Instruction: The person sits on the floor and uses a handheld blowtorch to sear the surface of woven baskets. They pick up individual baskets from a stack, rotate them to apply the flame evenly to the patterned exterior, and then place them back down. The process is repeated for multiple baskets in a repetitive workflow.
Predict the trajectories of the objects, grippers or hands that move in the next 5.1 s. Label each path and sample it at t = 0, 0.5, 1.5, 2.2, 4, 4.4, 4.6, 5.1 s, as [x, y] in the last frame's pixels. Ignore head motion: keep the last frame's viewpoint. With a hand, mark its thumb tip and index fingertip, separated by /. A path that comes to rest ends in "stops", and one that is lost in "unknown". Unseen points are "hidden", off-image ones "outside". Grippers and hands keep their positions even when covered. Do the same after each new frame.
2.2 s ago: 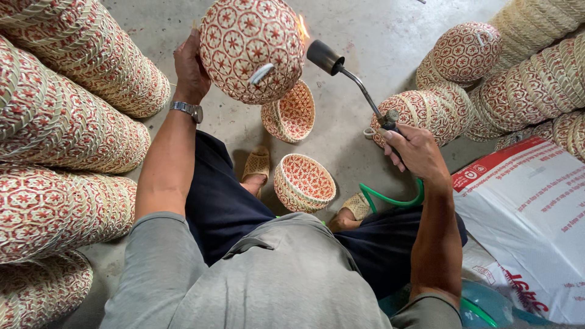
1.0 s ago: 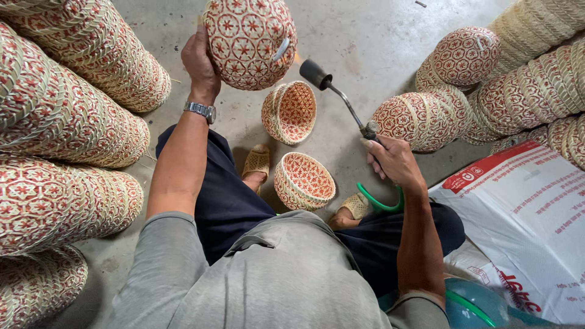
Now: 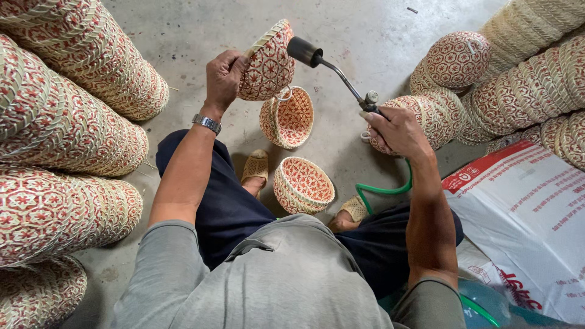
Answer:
handheld blowtorch with green hose: [346, 81] [321, 87] [344, 103] [361, 81] [403, 90] [401, 87] [401, 76] [414, 62]
red-patterned woven basket: [268, 62] [267, 67] [251, 45] [256, 50] hidden hidden outside hidden
left hand: [247, 55]/[248, 60] [247, 58]/[256, 60] [203, 41]/[211, 36] [218, 42]/[222, 36] unknown
right hand: [365, 114]/[371, 131] [347, 120]/[353, 132] [366, 131]/[372, 149] [386, 121]/[386, 137] [415, 130]/[417, 146] [412, 128]/[414, 146] [412, 120]/[412, 135] [414, 106]/[411, 123]

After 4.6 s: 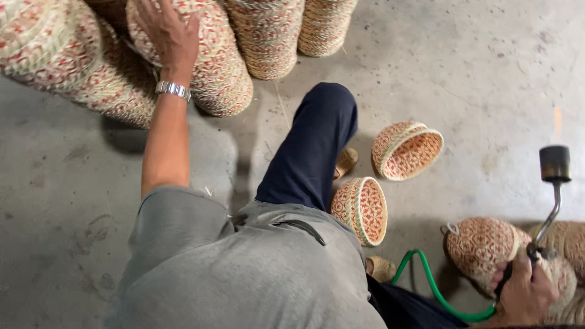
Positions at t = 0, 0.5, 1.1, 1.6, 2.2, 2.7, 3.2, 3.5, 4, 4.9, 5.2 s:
handheld blowtorch with green hose: [553, 212] outside [579, 218] [561, 201] [563, 187] [502, 176] [533, 176] [536, 180] [559, 182] [511, 147] [577, 175]
red-patterned woven basket: [412, 154] [412, 154] [414, 140] [400, 128] [410, 120] [465, 72] [484, 81] [486, 85] [481, 98] [483, 123] [480, 129]
red-patterned woven basket: [389, 141] [389, 141] [421, 116] [450, 108] [528, 234] stops
left hand: [196, 17]/outside [417, 130]/[422, 110] [396, 144]/[411, 133] [380, 118]/[383, 103] [381, 122]/[376, 117] [426, 90]/[424, 75] [435, 89]/[445, 71] [437, 88]/[448, 71] [438, 91]/[447, 75] [440, 124]/[443, 107] [441, 145]/[433, 133]
right hand: [523, 254]/[508, 263] [545, 247]/[525, 256] [542, 245]/[523, 254] [528, 234]/[512, 244] [525, 214]/[517, 222] [493, 214]/[491, 218] [517, 212]/[507, 225] [520, 214]/[509, 228] [541, 211]/[527, 229] [499, 190]/[493, 200] [520, 191]/[512, 204]

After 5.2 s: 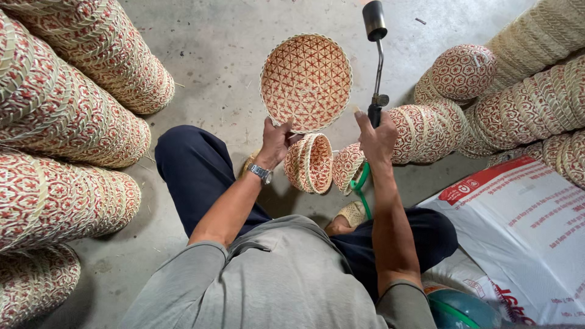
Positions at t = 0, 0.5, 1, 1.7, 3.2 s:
handheld blowtorch with green hose: [379, 71] [387, 66] [354, 100] [340, 94] [312, 114]
red-patterned woven basket: [305, 83] [332, 124] [319, 103] [296, 82] [276, 64]
left hand: [291, 118]/[282, 111] [289, 95]/[279, 78] [280, 96]/[283, 97] [269, 101]/[264, 95] [256, 97]/[243, 84]
right hand: [358, 112]/[366, 123] [373, 117]/[389, 119] [368, 141]/[367, 151] [346, 131]/[353, 135] [332, 144]/[343, 149]

